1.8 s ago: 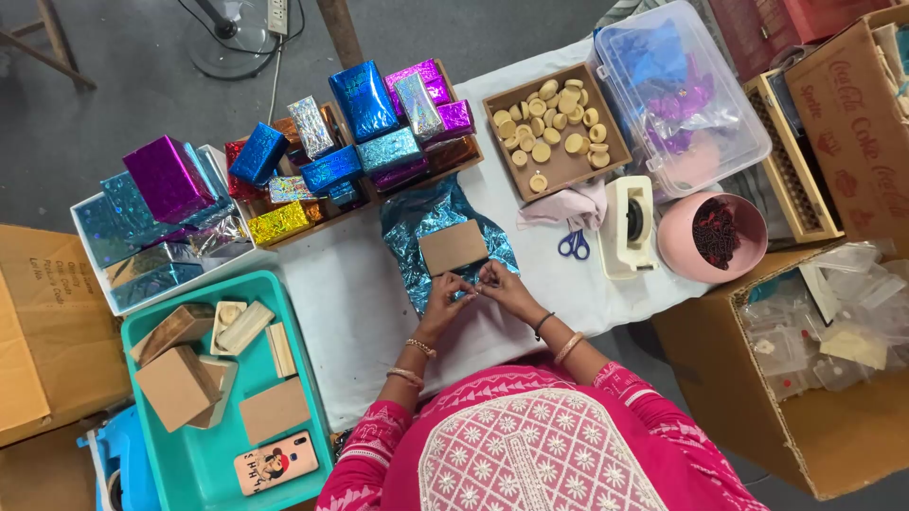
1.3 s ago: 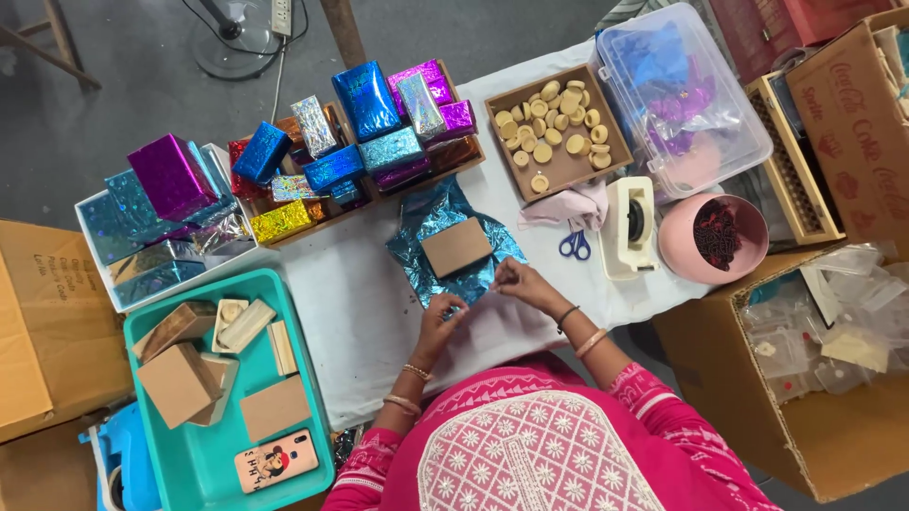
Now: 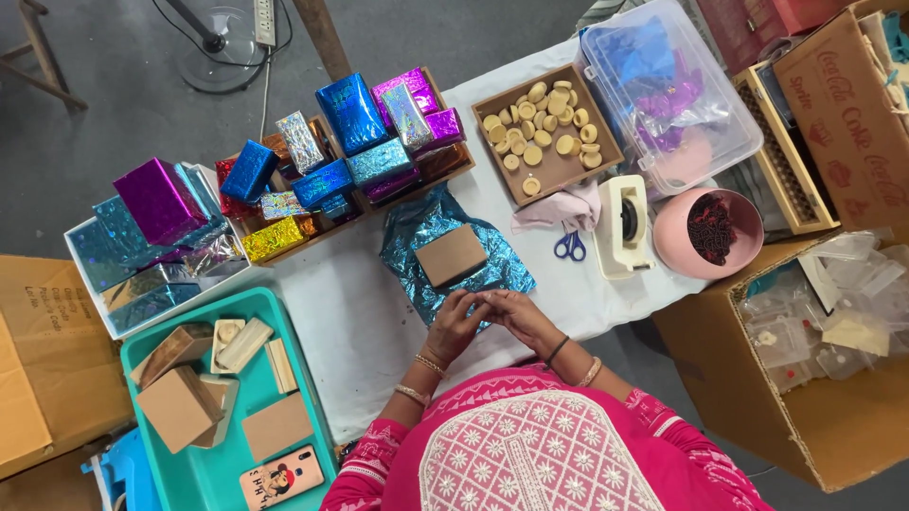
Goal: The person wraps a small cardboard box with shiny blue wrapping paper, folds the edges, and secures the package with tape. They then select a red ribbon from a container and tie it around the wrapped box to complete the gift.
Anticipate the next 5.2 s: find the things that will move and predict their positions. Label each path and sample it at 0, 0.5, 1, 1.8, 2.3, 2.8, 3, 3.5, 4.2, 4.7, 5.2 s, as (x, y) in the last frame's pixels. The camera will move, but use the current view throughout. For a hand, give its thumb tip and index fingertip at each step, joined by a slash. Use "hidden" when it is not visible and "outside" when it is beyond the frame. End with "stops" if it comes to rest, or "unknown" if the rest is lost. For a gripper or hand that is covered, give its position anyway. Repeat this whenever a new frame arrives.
left hand: (481, 314)/(488, 301) (480, 316)/(485, 305) (484, 304)/(480, 301) (496, 309)/(493, 304) (520, 298)/(520, 292) (536, 281)/(532, 278) (542, 278)/(535, 264) (554, 278)/(551, 262) (455, 309)/(456, 296) stops
right hand: (490, 293)/(476, 297) (493, 293)/(481, 292) (491, 304)/(486, 297) (503, 300)/(498, 294) (528, 291)/(529, 279) (545, 284)/(549, 270) (552, 283)/(552, 273) (571, 273)/(568, 269) (660, 271)/(661, 265) (634, 281)/(638, 280) (662, 270)/(675, 266)

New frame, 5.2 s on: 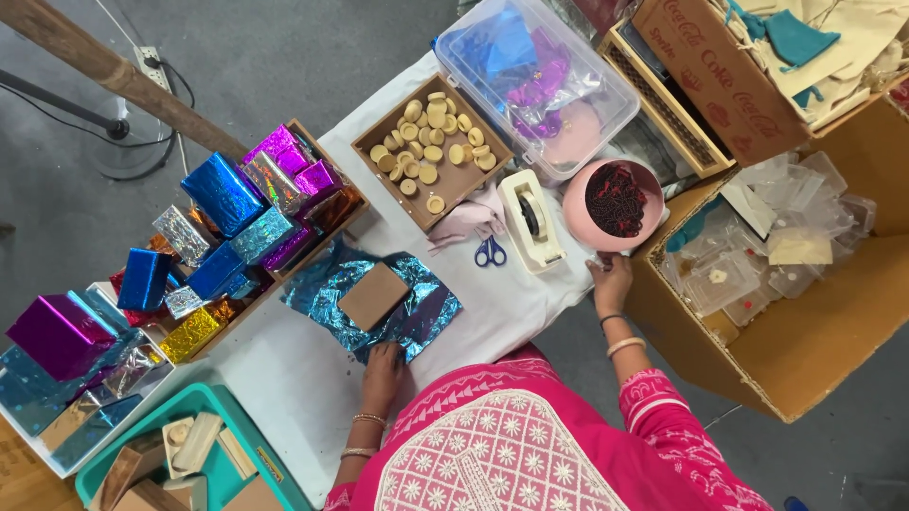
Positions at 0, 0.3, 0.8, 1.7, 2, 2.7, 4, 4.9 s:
shiny blue and silver wrapping paper: (372, 301) (370, 300) (362, 299) (363, 315) (362, 322) (362, 322) (362, 322) (370, 319)
left hand: (401, 360)/(400, 347) (400, 360)/(399, 347) (400, 361)/(398, 346) (436, 315)/(431, 296) (436, 310)/(431, 305) (432, 312)/(431, 306) (453, 324)/(447, 316) (423, 351)/(415, 338)
right hand: (588, 261)/(599, 254) (598, 257)/(602, 258) (609, 264)/(615, 263) (446, 293)/(446, 289) (444, 299)/(442, 295) (441, 306)/(437, 302) (445, 313)/(460, 315) (517, 326)/(527, 330)

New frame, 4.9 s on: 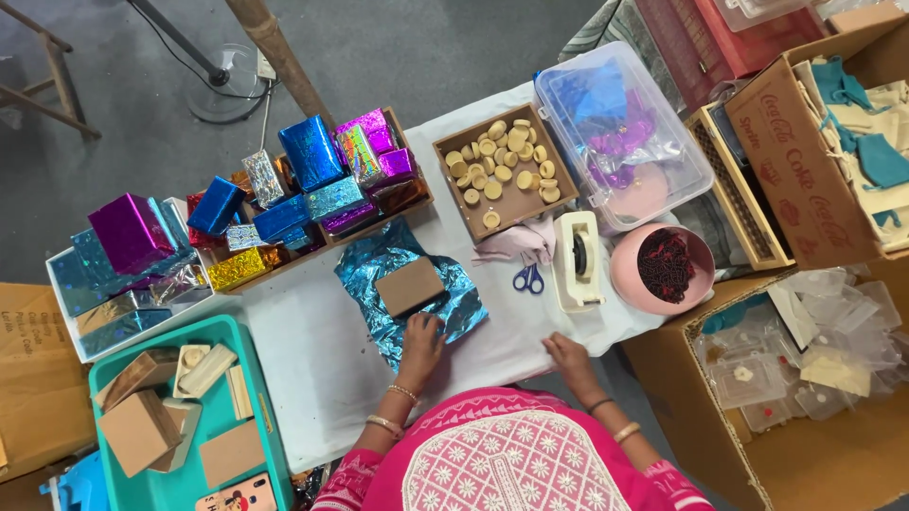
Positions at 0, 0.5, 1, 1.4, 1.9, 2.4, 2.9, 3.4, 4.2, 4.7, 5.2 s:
left hand: (447, 338)/(443, 323) (433, 359)/(430, 332) (427, 362)/(428, 345) (415, 370)/(427, 354) (408, 372)/(411, 362) (408, 321)/(381, 293) (412, 327)/(382, 290) (413, 326)/(383, 290) (388, 285)/(350, 269) (373, 294)/(362, 279) (382, 286)/(358, 275)
right hand: (544, 341)/(551, 348) (626, 321)/(627, 317) (524, 326)/(530, 323) (446, 322)/(440, 294) (486, 313)/(474, 315) (432, 311)/(423, 259) (444, 305)/(424, 262) (444, 308)/(422, 268) (449, 249)/(458, 251) (462, 264)/(451, 262) (458, 258)/(454, 259)

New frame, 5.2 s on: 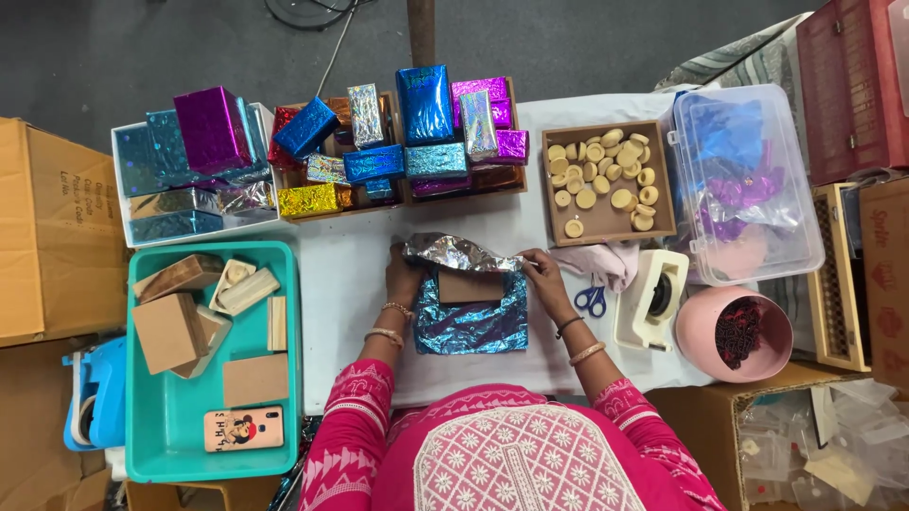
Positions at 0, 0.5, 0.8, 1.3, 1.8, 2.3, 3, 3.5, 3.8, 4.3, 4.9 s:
left hand: (425, 261)/(404, 243) (423, 264)/(408, 249) (411, 267)/(403, 247) (436, 286)/(441, 278) (432, 309)/(437, 305) (434, 318)/(441, 309) (444, 300)/(454, 283) (432, 309)/(434, 299) (450, 295)/(460, 284) stops
right hand: (520, 261)/(514, 259) (524, 257)/(521, 258) (524, 262)/(521, 261) (521, 272)/(521, 273) (524, 295)/(518, 286) (471, 305)/(467, 290) (478, 306)/(462, 293) (485, 297)/(466, 284) (490, 301)/(469, 284) (530, 254)/(532, 249) (533, 258)/(536, 245)

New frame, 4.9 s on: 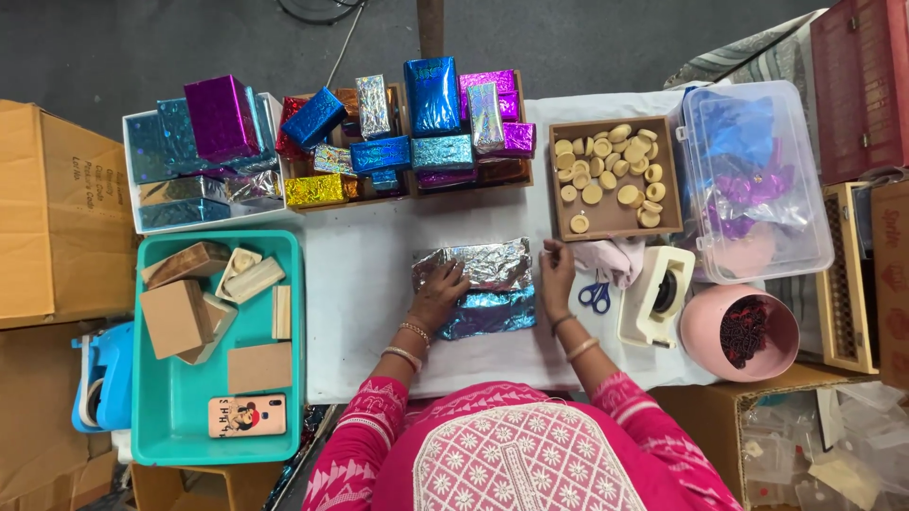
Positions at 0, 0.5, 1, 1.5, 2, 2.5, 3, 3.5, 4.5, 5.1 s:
left hand: (456, 288)/(466, 279) (457, 288)/(465, 280) (457, 289)/(465, 280) (453, 291)/(467, 277) (463, 324)/(461, 293) (435, 269)/(430, 269) (475, 299)/(485, 278) (475, 285)/(482, 265) stops
right hand: (541, 255)/(544, 242) (501, 329)/(481, 312) (502, 312)/(495, 303) (496, 282)/(498, 279) (495, 274)/(498, 272) (494, 272)/(496, 270) (494, 269)/(498, 271) (505, 273)/(504, 259) (520, 256)/(517, 244) (484, 275)/(480, 260)

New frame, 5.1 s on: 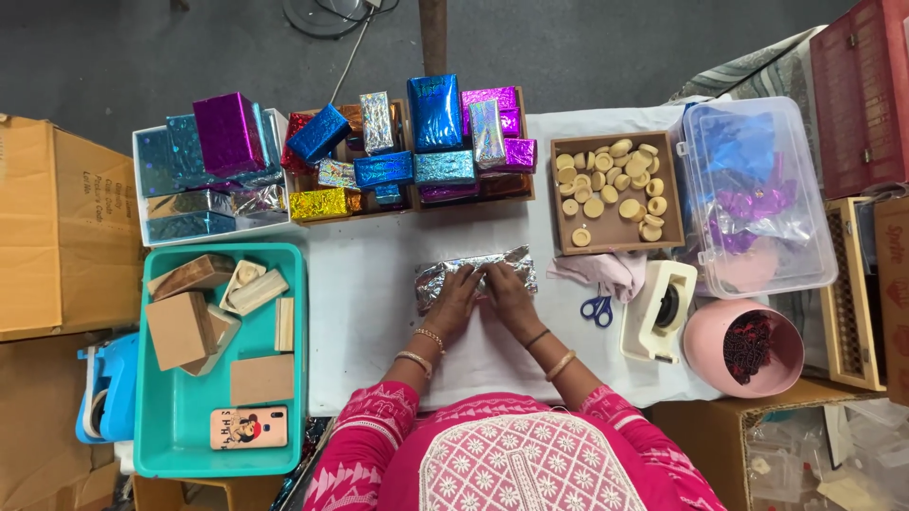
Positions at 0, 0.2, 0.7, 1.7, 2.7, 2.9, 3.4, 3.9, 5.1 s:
left hand: (478, 296)/(482, 271) (478, 295)/(476, 267) (459, 300)/(458, 286) (416, 261)/(412, 254) (399, 252)/(403, 249) (429, 267)/(434, 261) (458, 290)/(465, 264) (459, 289)/(467, 262) (466, 285)/(473, 262)
right hand: (486, 284)/(483, 269) (481, 276)/(483, 265) (468, 283)/(481, 262) (462, 277)/(475, 254) (459, 273)/(472, 251) (460, 273)/(473, 251) (464, 270)/(472, 250) (469, 263)/(474, 249) (667, 335)/(667, 341)

